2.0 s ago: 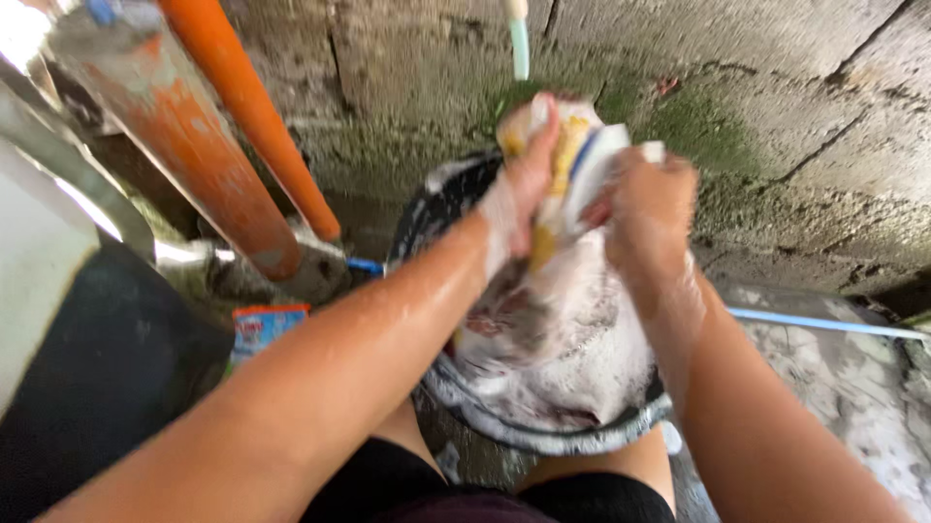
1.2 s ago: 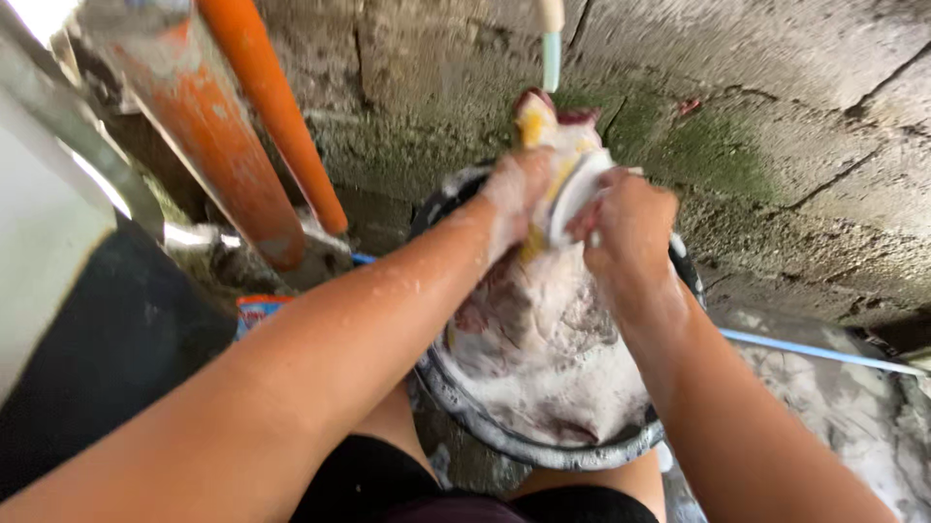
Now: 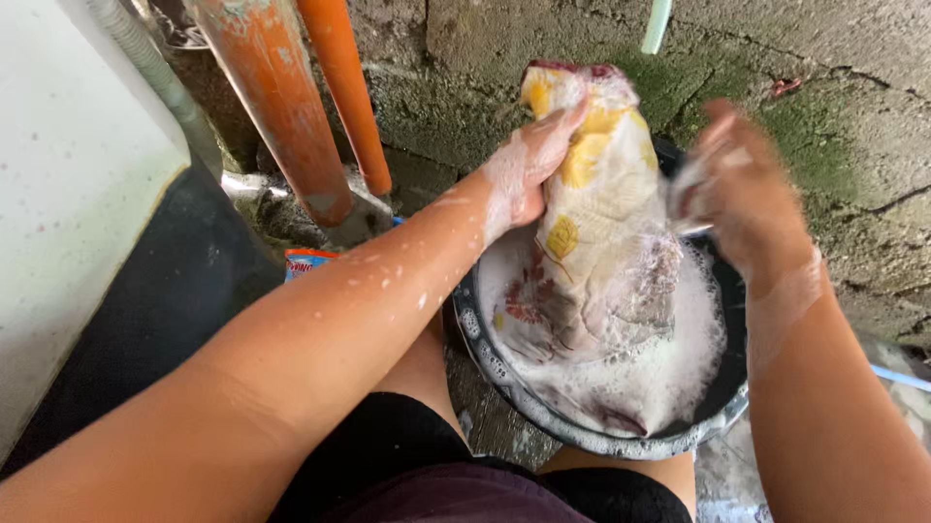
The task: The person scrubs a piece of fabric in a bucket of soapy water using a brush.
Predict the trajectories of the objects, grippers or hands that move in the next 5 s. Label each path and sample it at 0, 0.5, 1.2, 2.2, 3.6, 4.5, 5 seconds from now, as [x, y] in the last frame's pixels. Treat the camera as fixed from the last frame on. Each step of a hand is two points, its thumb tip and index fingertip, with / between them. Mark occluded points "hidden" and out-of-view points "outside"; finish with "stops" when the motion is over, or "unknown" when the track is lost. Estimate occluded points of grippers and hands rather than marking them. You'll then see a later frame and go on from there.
floral fabric with maroon trim: [599, 225] [604, 238] [572, 269] [579, 274] [572, 243] [628, 217] [607, 253]
white scrub brush with blue bristles: [692, 196] [705, 131] [595, 200] [589, 198] [617, 180] [724, 167] [665, 190]
left hand: [585, 98]/[611, 118] [608, 182]/[613, 175] [571, 177]/[595, 190] [581, 134]/[627, 159] [577, 136]/[611, 142] [629, 238]/[592, 219] [598, 182]/[624, 212]
right hand: [710, 148]/[734, 114] [677, 117]/[681, 121] [581, 175]/[616, 165] [573, 179]/[605, 208] [604, 142]/[624, 173] [706, 192]/[701, 173] [657, 143]/[682, 167]

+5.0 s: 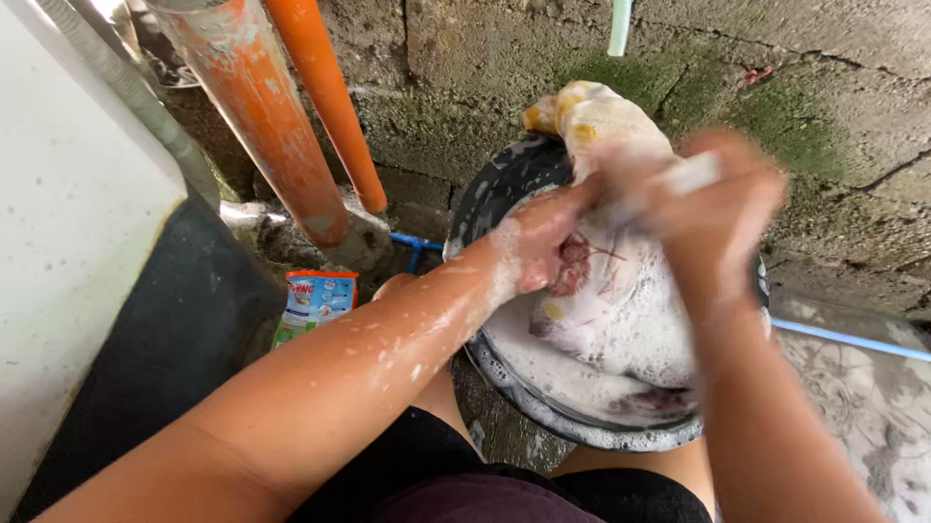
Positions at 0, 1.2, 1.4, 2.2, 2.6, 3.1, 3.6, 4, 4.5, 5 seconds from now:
floral fabric with maroon trim: [611, 247] [601, 244] [598, 228] [606, 232] [612, 241] [576, 242] [580, 239] [583, 122] [569, 215] [575, 151]
white scrub brush with blue bristles: [666, 182] [651, 164] [638, 194] [711, 195] [701, 175] [646, 193] [630, 161] [568, 179] [615, 184] [566, 199]
left hand: [600, 176]/[627, 206] [574, 165]/[596, 185] [564, 162]/[591, 171] [593, 139]/[619, 149] [611, 172]/[622, 156] [604, 166]/[599, 178] [589, 136]/[631, 157] [571, 115]/[629, 144] [552, 119]/[591, 141] [543, 120]/[594, 146]
right hand: [656, 136]/[682, 159] [613, 132]/[633, 153] [614, 140]/[637, 180] [690, 202]/[702, 190] [632, 207]/[650, 186] [588, 229]/[625, 206] [666, 131]/[671, 134] [651, 155]/[641, 161] [646, 153]/[638, 153] [637, 178]/[619, 187]

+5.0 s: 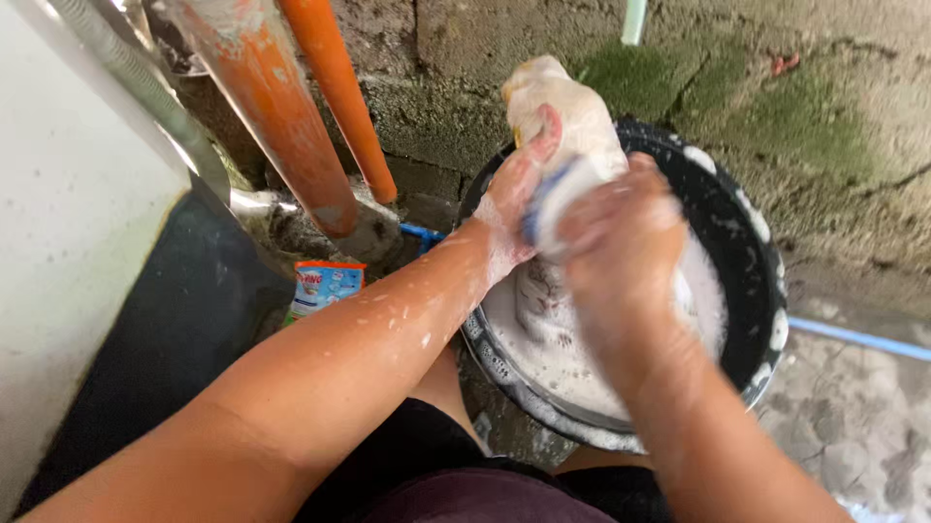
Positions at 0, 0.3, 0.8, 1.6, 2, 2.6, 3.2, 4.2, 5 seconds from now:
floral fabric with maroon trim: [570, 153] [590, 215] [571, 192] [635, 233] [633, 236] [574, 239] [513, 252] [538, 250] [521, 254]
white scrub brush with blue bristles: [561, 200] [671, 245] [678, 267] [756, 202] [697, 230] [618, 204] [504, 167] [461, 199] [497, 175]
left hand: [538, 122]/[590, 148] [557, 121]/[595, 130] [579, 250]/[488, 181] [594, 186]/[614, 183] [562, 173]/[650, 196] [527, 193]/[550, 194] [449, 194]/[458, 196] [470, 248]/[446, 214] [434, 196]/[447, 187]
right hand: [633, 180]/[615, 189] [721, 183]/[694, 185] [636, 266]/[636, 272] [750, 186]/[729, 191] [689, 195]/[698, 217] [586, 160]/[613, 188] [475, 136]/[513, 132] [526, 143]/[526, 140] [520, 135]/[508, 127]

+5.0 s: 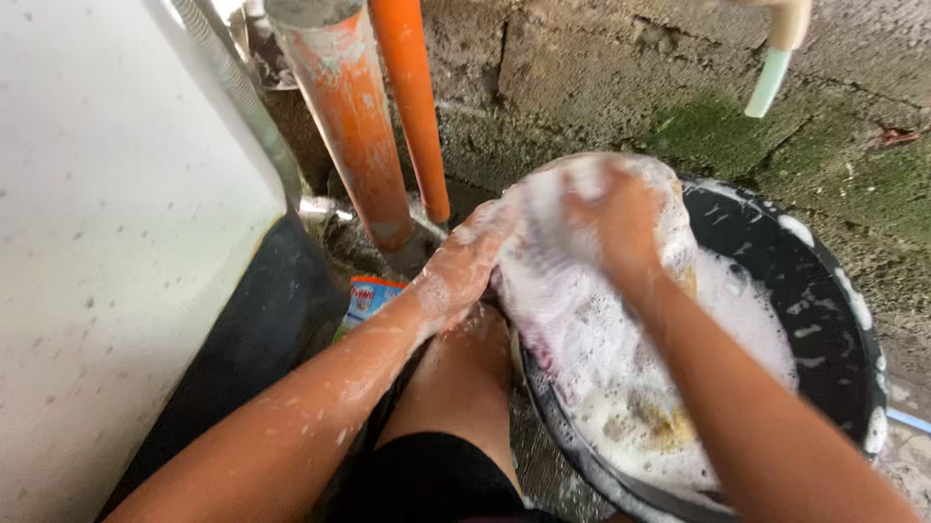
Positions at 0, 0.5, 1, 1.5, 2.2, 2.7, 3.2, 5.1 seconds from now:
floral fabric with maroon trim: [589, 291] [586, 286] [585, 285] [570, 300] [580, 278] [579, 272] [589, 282] [684, 275]
white scrub brush with blue bristles: [567, 200] [605, 173] [625, 173] [598, 179] [637, 192] [655, 197] [744, 261] hidden
left hand: [506, 220]/[517, 209] [518, 239]/[528, 221] [535, 244]/[543, 222] [527, 263]/[543, 237] [522, 204]/[533, 216] [514, 211]/[529, 207] [510, 190]/[528, 189] [616, 242]/[622, 209]
right hand: [599, 163]/[585, 153] [568, 170]/[576, 167] [629, 134]/[628, 144] [615, 155]/[633, 160] [629, 161]/[645, 161] [610, 166]/[618, 184] [786, 252]/[762, 243] [766, 266]/[728, 240]

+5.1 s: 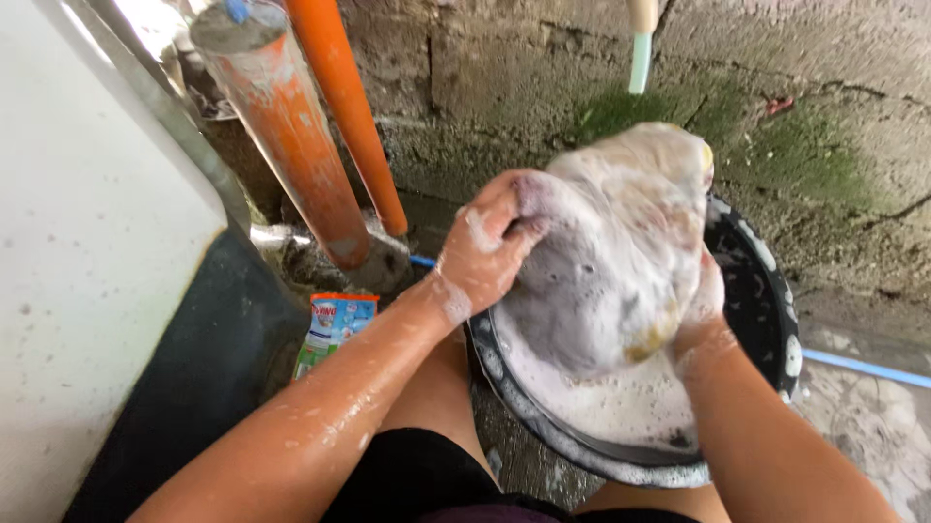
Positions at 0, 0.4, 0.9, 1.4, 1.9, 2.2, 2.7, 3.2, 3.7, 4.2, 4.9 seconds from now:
floral fabric with maroon trim: [618, 247] [655, 255] [591, 268] [558, 303] [549, 296] [539, 317] [595, 289] [535, 311] [524, 268] [533, 256] [516, 283]
white scrub brush with blue bristles: hidden [865, 248] [760, 251] [558, 187] [560, 222] [540, 215] [517, 213] [515, 226] [552, 249] [559, 235] [494, 215]
left hand: [545, 222]/[546, 192] [527, 189]/[531, 149] [498, 191]/[486, 173] [512, 195]/[510, 220] [490, 223]/[495, 213] [483, 224]/[496, 202] [479, 191]/[492, 198] [472, 188]/[496, 215] [466, 176]/[485, 203] [464, 178]/[484, 183] [434, 167]/[472, 181]
right hand: [694, 231]/[659, 212] [816, 227]/[791, 218] [715, 268]/[735, 278] [576, 147]/[564, 157] [569, 207]/[583, 207] [579, 207]/[581, 208] [535, 214]/[541, 218] [538, 220]/[543, 223] [553, 231]/[573, 228] [555, 217]/[572, 212] [479, 188]/[497, 194]

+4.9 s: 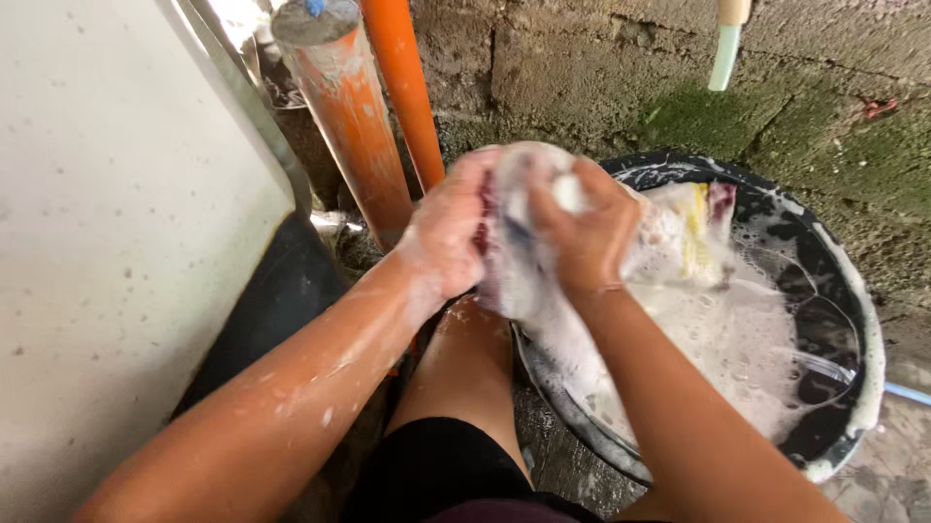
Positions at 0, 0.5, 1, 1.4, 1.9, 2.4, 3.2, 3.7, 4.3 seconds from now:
floral fabric with maroon trim: [560, 276] [541, 227] [587, 207] [540, 214] [560, 195] [562, 192] [646, 243] [672, 239] [587, 273]
white scrub brush with blue bristles: [541, 203] [564, 202] [460, 181] [684, 237] [552, 225] [601, 242] [826, 314] [924, 250] [547, 187]
left hand: [483, 151]/[521, 167] [445, 116]/[447, 153] [429, 141]/[459, 148] [482, 220]/[491, 186] [475, 143]/[493, 160] [473, 115]/[518, 126] [537, 227]/[512, 203] [564, 146]/[563, 151] [518, 166]/[511, 174]
right hand: [528, 174]/[547, 182] [556, 179]/[578, 181] [534, 185]/[522, 170] [663, 223]/[693, 216] [538, 185]/[553, 195] [597, 231]/[621, 214] [877, 249]/[857, 248] [925, 180]/[900, 180] [551, 182]/[563, 169]

